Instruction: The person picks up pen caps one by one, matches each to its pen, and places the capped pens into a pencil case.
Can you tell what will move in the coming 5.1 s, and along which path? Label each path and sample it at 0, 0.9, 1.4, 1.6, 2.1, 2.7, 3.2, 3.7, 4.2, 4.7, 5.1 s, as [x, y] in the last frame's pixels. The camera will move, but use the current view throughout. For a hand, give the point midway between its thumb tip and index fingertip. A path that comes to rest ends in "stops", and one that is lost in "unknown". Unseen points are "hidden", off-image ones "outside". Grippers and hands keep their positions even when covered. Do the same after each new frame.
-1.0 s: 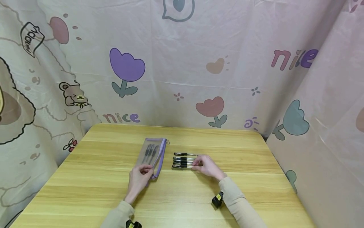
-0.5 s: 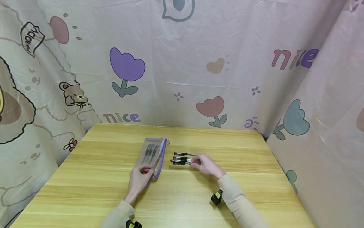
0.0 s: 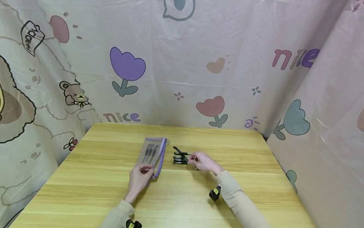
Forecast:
black gel pen: [186, 158] [177, 156] [171, 158] [169, 158] [162, 159] hidden hidden hidden hidden hidden hidden
right hand: [185, 164] [173, 162] [167, 163] [163, 163] [156, 164] [151, 163] [153, 163] [166, 164] [186, 166] stops

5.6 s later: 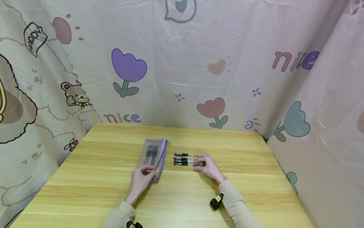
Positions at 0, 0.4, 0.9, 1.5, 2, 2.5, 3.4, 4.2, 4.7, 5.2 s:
black gel pen: [189, 164] [189, 164] [189, 164] [189, 165] [189, 165] [189, 165] [187, 162] [179, 161] [171, 161] [162, 162]
right hand: [190, 168] [190, 167] [188, 166] [188, 167] [188, 168] [188, 169] [184, 168] [174, 166] [167, 164] [157, 165]

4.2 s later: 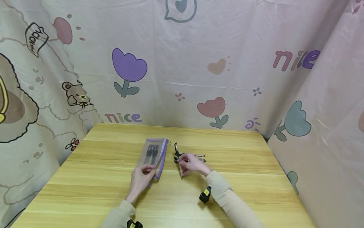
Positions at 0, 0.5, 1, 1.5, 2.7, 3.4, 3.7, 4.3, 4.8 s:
black gel pen: [179, 160] [172, 160] [162, 161] hidden hidden hidden hidden hidden hidden
right hand: [175, 165] [167, 164] [157, 164] [153, 164] [190, 163] stops

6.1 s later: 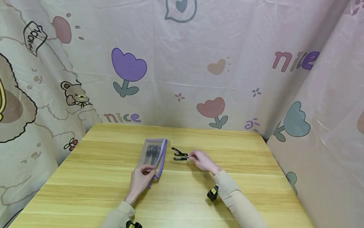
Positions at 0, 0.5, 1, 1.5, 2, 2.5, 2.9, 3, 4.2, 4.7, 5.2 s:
black gel pen: [187, 156] [182, 154] [178, 155] [170, 159] [162, 161] hidden hidden hidden hidden hidden hidden
right hand: [186, 160] [180, 160] [174, 160] [165, 162] [157, 164] [155, 164] [154, 164] [155, 164] [190, 160] stops

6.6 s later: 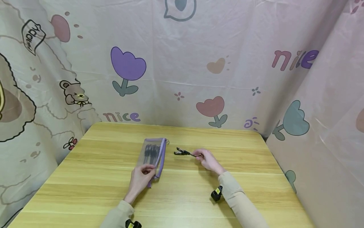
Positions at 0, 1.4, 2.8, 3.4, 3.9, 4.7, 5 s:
black gel pen: [191, 155] [185, 153] [163, 157] [159, 159] hidden hidden hidden
right hand: [191, 158] [179, 158] [158, 158] [154, 159] [157, 159] [189, 155] [195, 153]

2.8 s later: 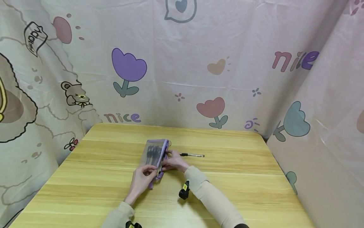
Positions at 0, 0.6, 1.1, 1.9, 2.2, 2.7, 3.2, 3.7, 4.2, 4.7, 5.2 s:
right hand: [159, 159] [154, 160] [157, 160] [189, 156] [195, 154] [191, 156] [190, 157] [190, 157] [191, 158] [191, 161] [189, 162]

